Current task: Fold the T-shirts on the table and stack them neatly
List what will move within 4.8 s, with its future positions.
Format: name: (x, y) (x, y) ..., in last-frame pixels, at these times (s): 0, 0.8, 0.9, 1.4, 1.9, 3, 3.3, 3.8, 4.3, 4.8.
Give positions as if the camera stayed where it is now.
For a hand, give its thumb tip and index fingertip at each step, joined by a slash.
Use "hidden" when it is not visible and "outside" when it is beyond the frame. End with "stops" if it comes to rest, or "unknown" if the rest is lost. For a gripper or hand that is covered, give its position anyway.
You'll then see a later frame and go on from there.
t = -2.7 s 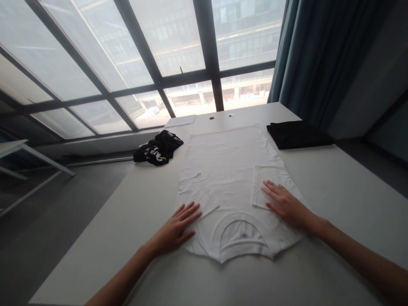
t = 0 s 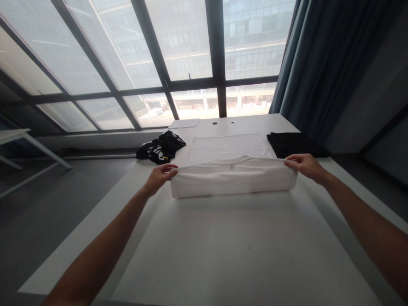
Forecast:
white T-shirt: (232, 168) (229, 163) (229, 163) (229, 162) (230, 161) (229, 161) (228, 161) (228, 185) stops
left hand: (179, 172)/(178, 168) (191, 162)/(188, 161) (192, 162)/(188, 161) (195, 160)/(193, 156) (228, 171)/(226, 163) (181, 192)/(186, 188) (181, 188)/(186, 187) (165, 223)/(171, 220) (184, 183)/(182, 185) (182, 180)/(180, 183)
right hand: (283, 162)/(283, 162) (265, 154)/(269, 154) (263, 155)/(268, 155) (263, 154)/(265, 151) (238, 168)/(240, 161) (275, 184)/(272, 183) (279, 182)/(277, 184) (295, 218)/(293, 221) (278, 179)/(280, 183) (277, 174)/(279, 175)

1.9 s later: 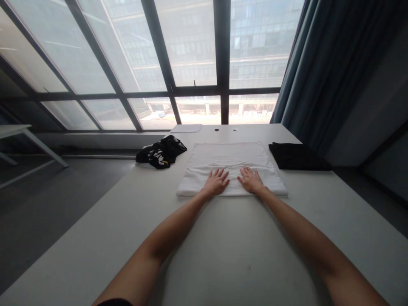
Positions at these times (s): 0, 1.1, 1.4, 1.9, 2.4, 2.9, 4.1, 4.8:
white T-shirt: (231, 170) (231, 170) (230, 171) (230, 196) stops
left hand: (229, 180)/(228, 172) (180, 200)/(186, 195) (181, 196)/(185, 194) (161, 234)/(167, 231) (183, 190)/(181, 192) (182, 187)/(179, 190) unknown
right hand: (239, 177)/(241, 170) (278, 197)/(274, 196) (281, 195)/(279, 197) (298, 236)/(296, 239) (280, 192)/(281, 197) (280, 187)/(282, 188) (272, 197)/(271, 187) (271, 204)/(268, 192)

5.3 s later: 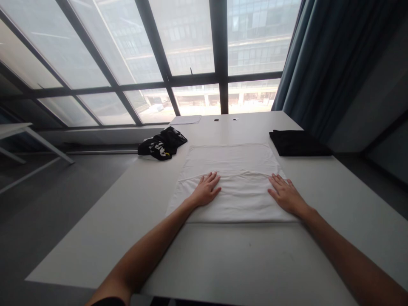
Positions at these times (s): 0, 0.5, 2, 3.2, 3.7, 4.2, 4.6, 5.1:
left hand: (220, 188)/(220, 177) (198, 188)/(198, 179) (207, 195)/(209, 183) (226, 217)/(232, 199) (226, 216)/(232, 199) (225, 217)/(232, 199) (225, 217)/(231, 200) (221, 211)/(227, 195)
right hand: (270, 189)/(268, 179) (270, 189)/(269, 178) (261, 191)/(259, 179) (246, 208)/(239, 191) (250, 204)/(245, 189) (248, 207)/(243, 192) (248, 207)/(242, 192) (250, 201)/(245, 186)

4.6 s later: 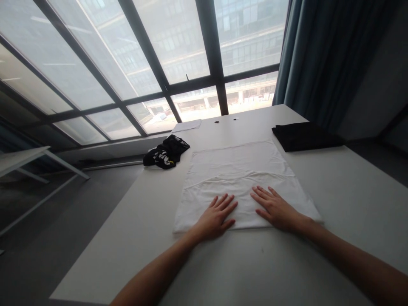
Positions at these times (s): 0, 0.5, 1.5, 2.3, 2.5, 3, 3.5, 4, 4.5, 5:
white T-shirt: (240, 184) (240, 184) (240, 184) (239, 185) (239, 184) (240, 195) (240, 196) (239, 184) (237, 181) (236, 181)
left hand: (234, 221)/(239, 203) (229, 215)/(234, 199) (187, 231)/(192, 211) (173, 231)/(181, 223) (176, 231)/(181, 223) (168, 234)/(172, 236) (157, 203)/(159, 207) (192, 173)/(185, 179) (189, 170)/(187, 175) (237, 185)/(238, 174)
right hand: (257, 209)/(249, 194) (258, 203)/(252, 187) (296, 208)/(287, 193) (320, 219)/(310, 218) (322, 219)/(310, 216) (336, 225)/(335, 227) (331, 177)/(326, 180) (280, 158)/(279, 158) (277, 154)/(276, 154) (238, 185)/(234, 174)

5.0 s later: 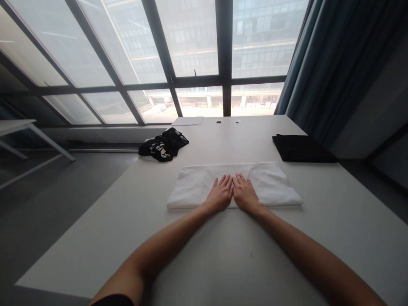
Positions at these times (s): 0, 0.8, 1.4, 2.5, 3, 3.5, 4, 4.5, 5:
left hand: (233, 187)/(234, 177) (226, 178)/(225, 168) (194, 169)/(195, 164) (225, 177)/(224, 168) stops
right hand: (234, 188)/(231, 176) (248, 174)/(249, 165) (264, 172)/(265, 164) (257, 175)/(256, 165) (268, 172)/(270, 165) (259, 175)/(258, 168) (259, 175)/(259, 168) unknown

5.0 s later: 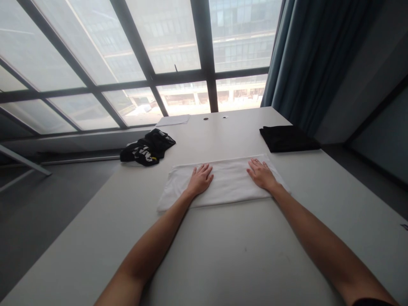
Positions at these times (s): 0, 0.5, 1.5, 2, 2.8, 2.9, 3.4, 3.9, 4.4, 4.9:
left hand: (212, 175)/(213, 167) (212, 175)/(213, 167) (212, 175)/(211, 167) (200, 171)/(197, 164) (216, 176)/(215, 165) (224, 179)/(223, 167) (217, 176)/(216, 166) (214, 175)/(213, 166) unknown
right hand: (248, 169)/(249, 162) (249, 169)/(250, 162) (251, 170)/(251, 163) (251, 169)/(252, 163) (248, 169)/(246, 159) (241, 174)/(238, 163) (239, 178)/(236, 168) (244, 172)/(244, 163) (262, 162)/(264, 156) (270, 166)/(272, 168)

